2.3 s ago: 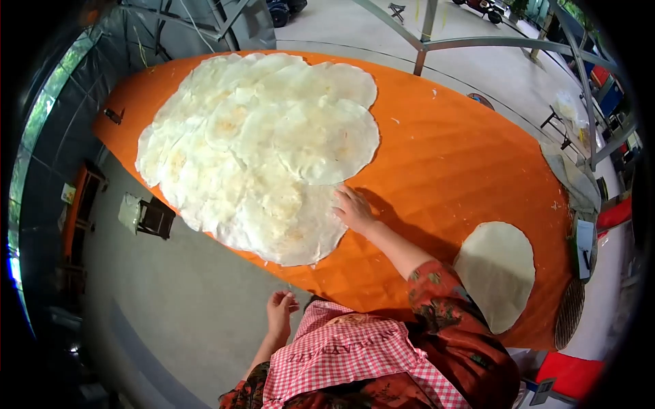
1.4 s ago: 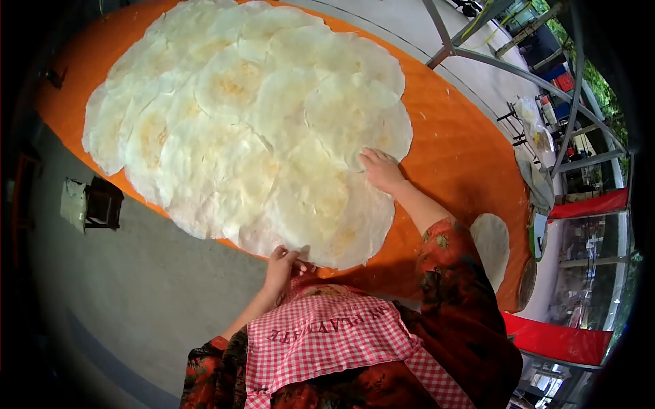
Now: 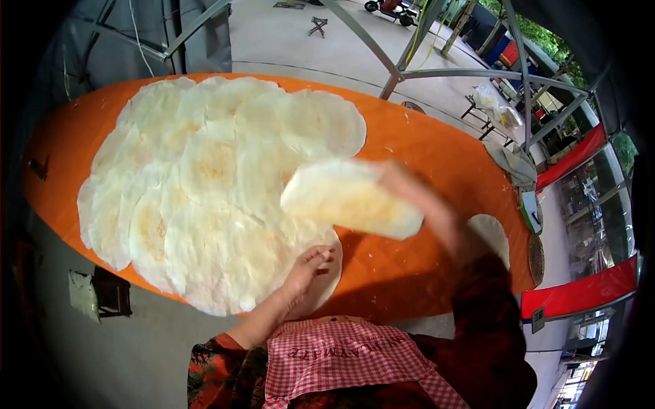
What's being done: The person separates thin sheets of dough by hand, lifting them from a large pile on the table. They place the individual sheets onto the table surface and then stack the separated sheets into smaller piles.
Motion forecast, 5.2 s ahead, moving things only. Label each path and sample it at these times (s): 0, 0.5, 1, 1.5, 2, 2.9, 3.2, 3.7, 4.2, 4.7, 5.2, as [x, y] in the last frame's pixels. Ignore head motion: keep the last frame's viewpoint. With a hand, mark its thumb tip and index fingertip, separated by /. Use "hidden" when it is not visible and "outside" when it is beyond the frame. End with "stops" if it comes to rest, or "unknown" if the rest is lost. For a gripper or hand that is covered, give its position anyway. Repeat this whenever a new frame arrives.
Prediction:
round thin dough sheets (bunch): [351, 198] [322, 79] [317, 111] [318, 115] [289, 184] [283, 175] [280, 175] [286, 170] [287, 258] [286, 273] [296, 282]
left hand: [325, 253]/[332, 250] [294, 156]/[295, 156] [298, 147]/[293, 146] [306, 146]/[311, 145] [261, 284]/[261, 280] [265, 230]/[266, 228] [266, 225]/[269, 224] [245, 242]/[244, 233] [263, 323]/[261, 320] [269, 316]/[269, 308] [263, 319]/[274, 311]
right hand: [369, 189]/[356, 178] [340, 117]/[334, 110] [325, 151]/[319, 142] [331, 148]/[327, 138] [322, 225]/[312, 219] [297, 219]/[292, 213] [292, 224]/[286, 211] [301, 196]/[292, 193] [303, 293]/[298, 292] [282, 322]/[282, 302] [288, 340]/[289, 316]

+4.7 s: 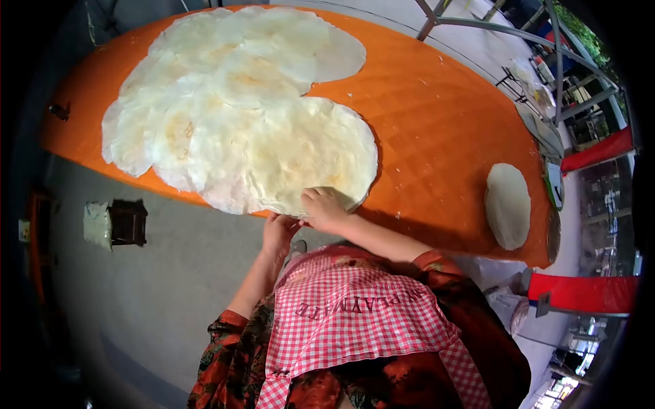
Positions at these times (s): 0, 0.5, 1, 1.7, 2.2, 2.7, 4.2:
round thin dough sheets (bunch): [314, 155] [314, 160] [348, 52] [340, 167] [342, 166] [347, 168] [519, 210]
left hand: [288, 214]/[289, 206] [282, 213]/[294, 207] [352, 183]/[355, 179] [291, 181]/[293, 172] [296, 180]/[295, 172] [300, 185]/[305, 182] [506, 212]/[505, 212]
right hand: [301, 220]/[304, 198] [305, 239]/[310, 211] [355, 141]/[360, 112] [394, 188]/[391, 191] [394, 189]/[396, 196] [388, 194]/[398, 184] [537, 233]/[538, 228]

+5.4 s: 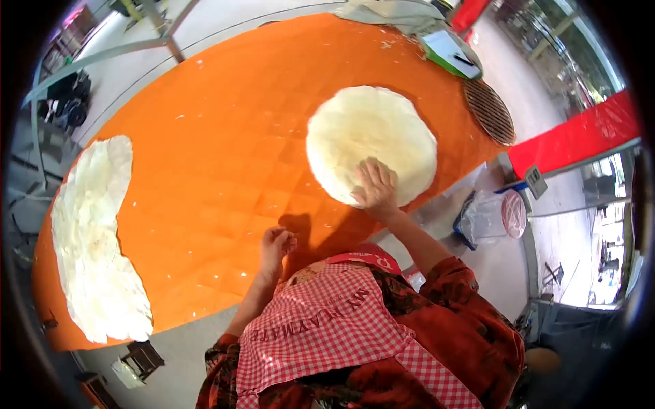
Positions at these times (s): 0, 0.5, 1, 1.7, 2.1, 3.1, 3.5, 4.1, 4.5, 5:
round browned dough sheets (bunch): [107, 167] [107, 167] [107, 167] [89, 184] [111, 290] [80, 224] [59, 164] [87, 181] [85, 185] [90, 179]
left hand: [283, 234]/[284, 232] [184, 317]/[184, 315] [154, 340]/[154, 338] [135, 341]/[135, 341] [128, 340]/[129, 341] [90, 305]/[91, 302] [77, 252]/[79, 249] [78, 222]/[79, 219] [77, 222]/[79, 219] [70, 223]/[73, 218]
right hand: [355, 193]/[360, 168] [309, 176]/[324, 152] [118, 225]/[113, 212] [85, 204]/[85, 203] [123, 321]/[119, 317] [38, 215]/[40, 210] [59, 194]/[58, 192] [86, 207]/[84, 206] [84, 211]/[81, 207] [88, 207]/[86, 203]

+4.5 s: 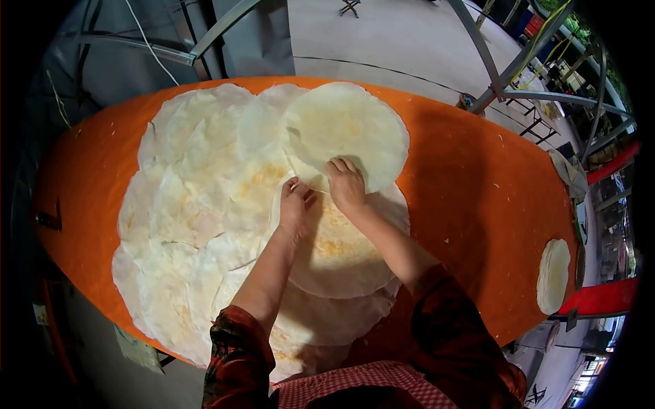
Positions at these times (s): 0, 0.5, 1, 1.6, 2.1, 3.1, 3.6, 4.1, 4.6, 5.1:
round browned dough sheets (bunch): [345, 140] [345, 136] [343, 218] [337, 231] [335, 259] [319, 281] [284, 332] [286, 335] [284, 330] [317, 323]
left hand: [306, 184]/[301, 178] [305, 180]/[306, 173] [303, 300]/[297, 288] [304, 287]/[307, 290] [269, 328]/[258, 315] [244, 371]/[232, 361] [256, 379]/[253, 378] [255, 381]/[254, 382] [250, 389]/[253, 386] [262, 389]/[277, 378]
right hand: [333, 179]/[328, 168] [336, 176]/[331, 166] [355, 277]/[341, 266] [319, 291]/[319, 270] [332, 318]/[321, 312] [315, 346]/[307, 334] [271, 382]/[272, 376] [266, 387]/[264, 374] [272, 377]/[269, 370] [385, 386]/[391, 364]

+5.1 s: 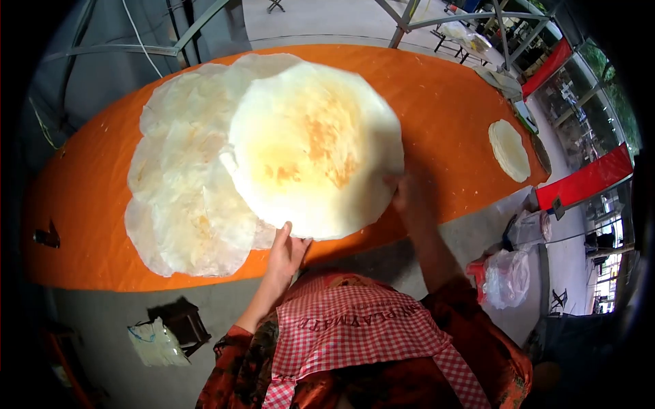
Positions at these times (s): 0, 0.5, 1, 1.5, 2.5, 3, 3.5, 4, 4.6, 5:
round browned dough sheets (bunch): [314, 151] [332, 190] [338, 191] [380, 195] [513, 171] [528, 144] [519, 150] [518, 150] [511, 150] [510, 150]
left hand: [287, 222]/[297, 214] [303, 226]/[302, 221] [305, 232]/[306, 227] [328, 233]/[326, 216] [496, 174]/[494, 165] [521, 145]/[517, 136] [506, 150]/[504, 147] [501, 149]/[495, 146] [499, 149]/[494, 146] [502, 157]/[495, 148]
right hand: [382, 175]/[379, 164] [403, 188]/[390, 190] [383, 178]/[380, 178] [417, 200]/[409, 193] [532, 183]/[526, 178] [547, 153]/[543, 150] [532, 154]/[528, 150] [531, 155]/[530, 154] [528, 148]/[527, 149] [528, 150]/[531, 142]

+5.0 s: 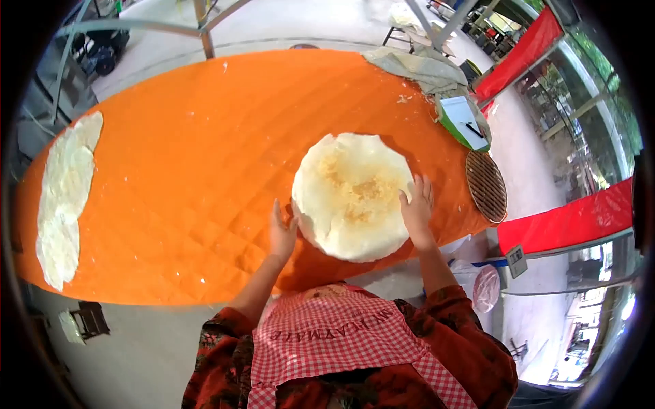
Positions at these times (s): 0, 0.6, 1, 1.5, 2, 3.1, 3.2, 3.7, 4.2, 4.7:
round thin dough sheets (small bunch): hidden [74, 184] [74, 184] [74, 184] [73, 186] [56, 245] [53, 245] [41, 178] [76, 148] [78, 146]
left hand: [293, 220]/[276, 203] [203, 327]/[194, 320] [202, 367]/[197, 363] [136, 377]/[135, 377] [84, 336]/[85, 335] [63, 279]/[66, 277] [60, 278]/[63, 275] [48, 249]/[49, 242] [51, 224]/[52, 219] [50, 203]/[52, 199]
right hand: [399, 196]/[413, 179] [358, 214]/[367, 195] [189, 264]/[185, 246] [102, 274]/[100, 263] [78, 215]/[73, 207] [61, 277]/[58, 266] [59, 278]/[57, 268] [26, 172]/[28, 168] [71, 166]/[71, 163] [72, 172]/[71, 165]

